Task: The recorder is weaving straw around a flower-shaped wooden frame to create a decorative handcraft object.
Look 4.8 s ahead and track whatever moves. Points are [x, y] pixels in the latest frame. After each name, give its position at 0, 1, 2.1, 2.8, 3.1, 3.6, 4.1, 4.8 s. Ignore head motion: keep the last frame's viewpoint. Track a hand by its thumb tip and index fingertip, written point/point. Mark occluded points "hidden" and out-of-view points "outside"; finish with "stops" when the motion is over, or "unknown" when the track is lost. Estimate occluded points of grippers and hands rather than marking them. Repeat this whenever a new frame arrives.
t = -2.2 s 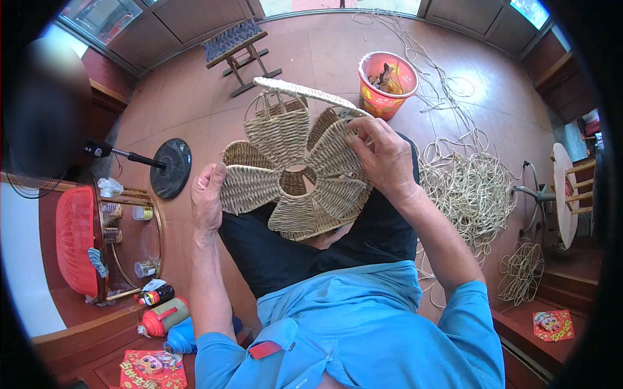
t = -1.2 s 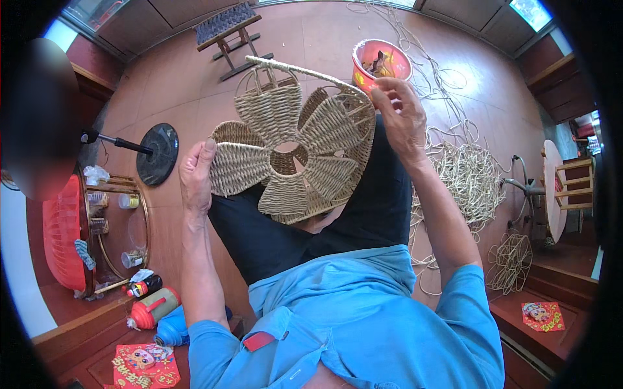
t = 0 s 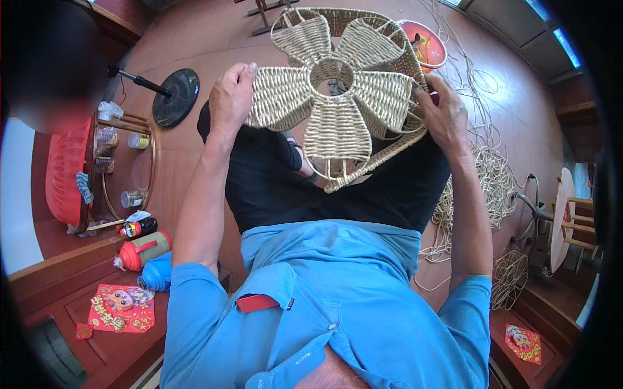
flower-shaped woven straw basket: [334, 88] [323, 111] [319, 123] [319, 110] [314, 113] stops
bunch of loose straw cords: [472, 78] [472, 78] [472, 78] [472, 78] [472, 78] [472, 78] [458, 74] [452, 81]
left hand: [252, 65]/[252, 77] [263, 85]/[250, 95] [266, 81]/[252, 96] [276, 70]/[263, 78] [270, 73]/[256, 82] [277, 70]/[259, 81] stops
right hand: [419, 91]/[422, 79] [453, 117]/[454, 110] [458, 113]/[477, 111] [444, 114]/[459, 109] [453, 109]/[471, 108] [455, 119]/[469, 118] [412, 154]/[412, 154] [467, 134]/[479, 128]

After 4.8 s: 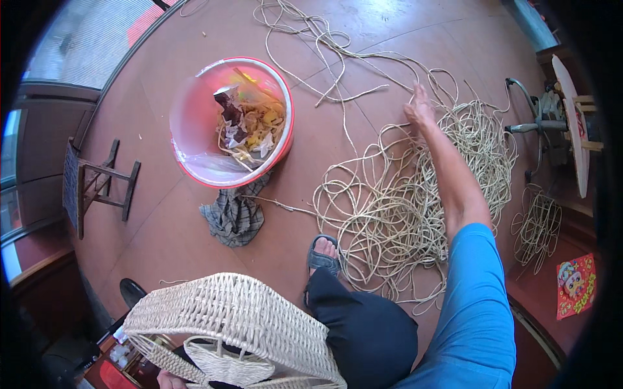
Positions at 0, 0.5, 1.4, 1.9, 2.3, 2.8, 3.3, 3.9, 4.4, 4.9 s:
flower-shaped woven straw basket: [232, 336] [232, 331] [227, 331] [232, 334] [239, 330] [236, 332] [241, 332] [240, 334] [237, 336] [238, 347]
bunch of loose straw cords: [336, 53] [336, 53] [339, 54] [335, 69] [341, 61] [336, 68] [358, 101] [353, 109] [349, 107] [376, 99]
right hand: [406, 103]/[415, 81] [422, 130]/[425, 122] [433, 124]/[439, 110] [458, 246]/[461, 244] [471, 176]/[474, 167] [336, 110]/[336, 96] [428, 193]/[430, 193] [381, 142]/[387, 122] [351, 122]/[362, 112] [402, 122]/[396, 114]

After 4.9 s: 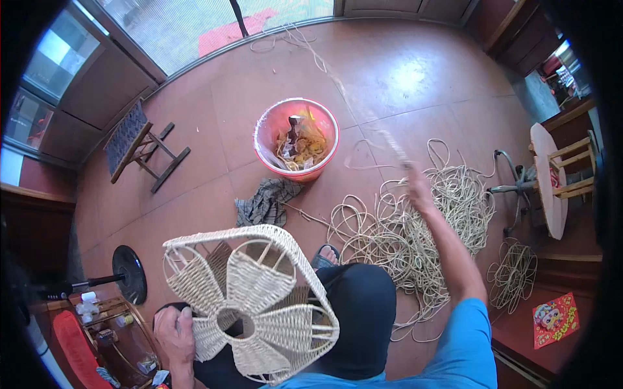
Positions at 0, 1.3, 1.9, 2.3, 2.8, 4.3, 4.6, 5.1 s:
flower-shaped woven straw basket: [248, 301] [235, 305] [234, 305] [232, 304] [234, 303] [243, 303] [244, 297] [240, 295]
bunch of loose straw cords: [394, 151] [387, 181] [368, 180] [361, 179] [398, 173] [502, 227] [506, 322] [527, 244]
left hand: [187, 310]/[180, 324] [176, 317]/[172, 329] [170, 316]/[168, 322] [168, 314]/[167, 323] [169, 312]/[168, 316] [183, 310]/[181, 322] [184, 308]/[180, 320] [181, 312]/[182, 314]
right hand: [409, 170]/[406, 165] [374, 189]/[383, 186] [354, 195]/[361, 186] [349, 196]/[348, 187] [394, 185]/[413, 171] [497, 226]/[498, 225] [510, 285]/[513, 285] [535, 235]/[531, 232]

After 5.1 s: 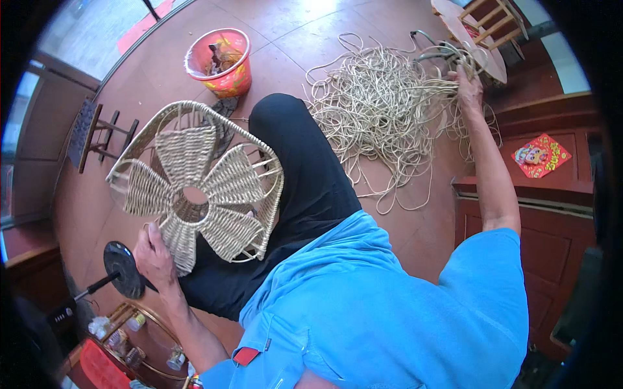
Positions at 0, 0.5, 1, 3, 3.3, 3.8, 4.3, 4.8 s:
flower-shaped woven straw basket: [200, 190] [206, 183] [202, 184] [208, 200] [210, 196] [211, 193] [214, 186] [214, 186]
bunch of loose straw cords: [453, 73] [482, 79] [467, 92] hidden hidden hidden hidden hidden
left hand: [151, 226]/[155, 236] [155, 212]/[158, 225] [152, 219]/[156, 233] [154, 211]/[156, 219] [154, 211]/[156, 217] [148, 220]/[151, 220] [108, 253]/[115, 244] [102, 270]/[113, 262]
right hand: [458, 65]/[455, 67] [491, 72]/[488, 79] [474, 81]/[478, 63] [272, 231]/[271, 223] [276, 222]/[276, 222] [307, 189]/[315, 182] [385, 143]/[383, 137] [375, 131]/[374, 132]

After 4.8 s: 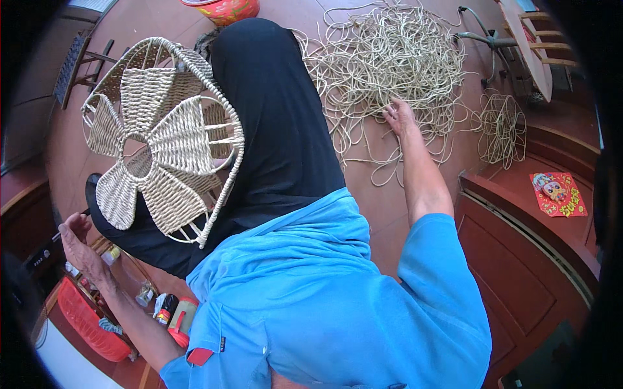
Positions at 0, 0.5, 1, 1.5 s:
single straw cord: [387, 105] [352, 113] [305, 147] [272, 178]
left hand: [62, 227]/[74, 214] [287, 200]/[271, 125] [191, 186]/[222, 196] [147, 219]/[162, 228]
right hand: [391, 96]/[391, 97] [414, 124]/[357, 96] [325, 212]/[324, 225] [358, 92]/[346, 104]

